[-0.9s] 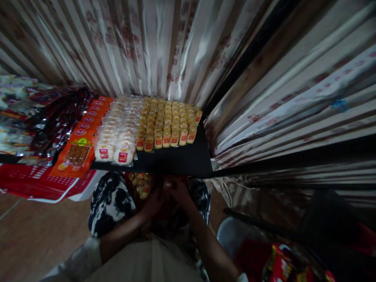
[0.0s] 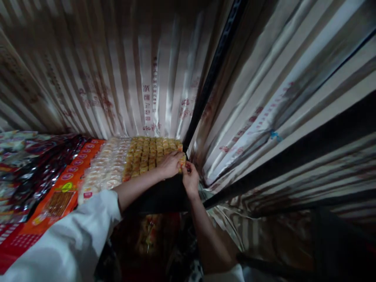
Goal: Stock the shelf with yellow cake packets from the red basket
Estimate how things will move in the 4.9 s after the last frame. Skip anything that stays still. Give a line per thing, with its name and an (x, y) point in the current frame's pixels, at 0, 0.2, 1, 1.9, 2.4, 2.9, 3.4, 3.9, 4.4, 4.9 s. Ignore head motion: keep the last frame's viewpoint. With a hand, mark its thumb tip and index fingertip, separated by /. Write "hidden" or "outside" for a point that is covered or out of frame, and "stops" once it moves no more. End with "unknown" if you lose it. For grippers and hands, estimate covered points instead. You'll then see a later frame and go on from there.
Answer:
yellow cake packet: (184, 164) (186, 153) (182, 154) (179, 151) (179, 151) (179, 151) (179, 151) (179, 151) hidden hidden
yellow cake packet: hidden hidden hidden hidden hidden (139, 239) (148, 229) (178, 186) (188, 153) (182, 155)
left hand: (179, 162)/(186, 156) (182, 156)/(188, 154) (180, 155)/(181, 154) (164, 212)/(171, 213) (135, 248)/(134, 239) (137, 245)/(138, 233) (148, 235)/(150, 232) (173, 190)/(173, 181) (179, 153)/(185, 146) (176, 155)/(181, 153)
right hand: (183, 165)/(183, 162) (187, 156)/(187, 154) (183, 157)/(182, 153) (172, 201)/(170, 198) unknown

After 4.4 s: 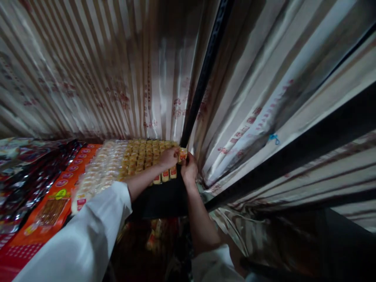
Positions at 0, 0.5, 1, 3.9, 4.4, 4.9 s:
yellow cake packet: (183, 155) (178, 158) (179, 160) stops
yellow cake packet: hidden hidden hidden (157, 228) (168, 220) (174, 192)
left hand: (175, 156)/(181, 148) (173, 157)/(178, 155) (177, 159)/(180, 158) (145, 241)/(145, 233) (158, 239)/(158, 233) (173, 195)/(177, 186)
right hand: (185, 160)/(187, 152) (180, 163)/(180, 157) (181, 163)/(180, 158) (156, 236)/(155, 232) (163, 236)/(163, 228) (176, 201)/(179, 189)

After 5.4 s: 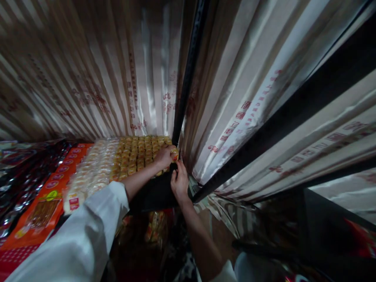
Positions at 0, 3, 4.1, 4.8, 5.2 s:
yellow cake packet: hidden hidden hidden (143, 218) (162, 180)
left hand: (173, 153)/(176, 149) (128, 226)/(132, 224) (131, 224)/(133, 222) (139, 221)/(142, 211) (160, 182)/(162, 174)
right hand: (176, 171)/(176, 161) (137, 227)/(135, 222) (143, 226)/(141, 216) (149, 227)/(146, 221) (168, 199)/(168, 187)

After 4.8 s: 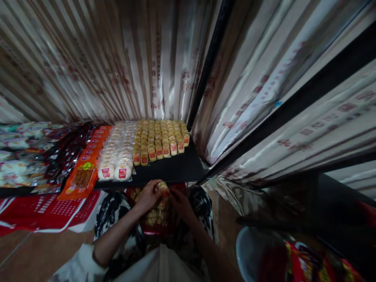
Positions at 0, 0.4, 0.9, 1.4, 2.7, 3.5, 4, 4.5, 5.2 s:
yellow cake packet: (163, 189) (180, 158) (191, 143) (188, 142) stops
left hand: (161, 189)/(162, 182) (178, 159)/(180, 152) (191, 143)/(193, 139) (188, 146)/(192, 141) (187, 157)/(190, 153) (149, 208)/(149, 199) (145, 207)/(149, 201) (150, 203)/(150, 197) (153, 202)/(153, 191)
right hand: (170, 195)/(166, 190) (187, 173)/(186, 164) (191, 157)/(192, 147) (189, 154)/(187, 145) (194, 153)/(191, 149) (158, 204)/(157, 196) unknown

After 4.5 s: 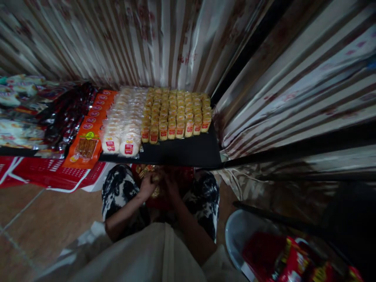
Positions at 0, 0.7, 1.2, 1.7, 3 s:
yellow cake packet: (156, 179) (161, 177) (161, 181) (178, 166) (208, 129)
left hand: (156, 181)/(156, 174) (160, 183)/(162, 172) (163, 176)/(161, 180) (176, 169)/(175, 162) (204, 141)/(210, 134)
right hand: (165, 175)/(163, 173) (170, 177)/(167, 175) (166, 184)/(165, 177) (180, 171)/(180, 163) (207, 134)/(209, 128)

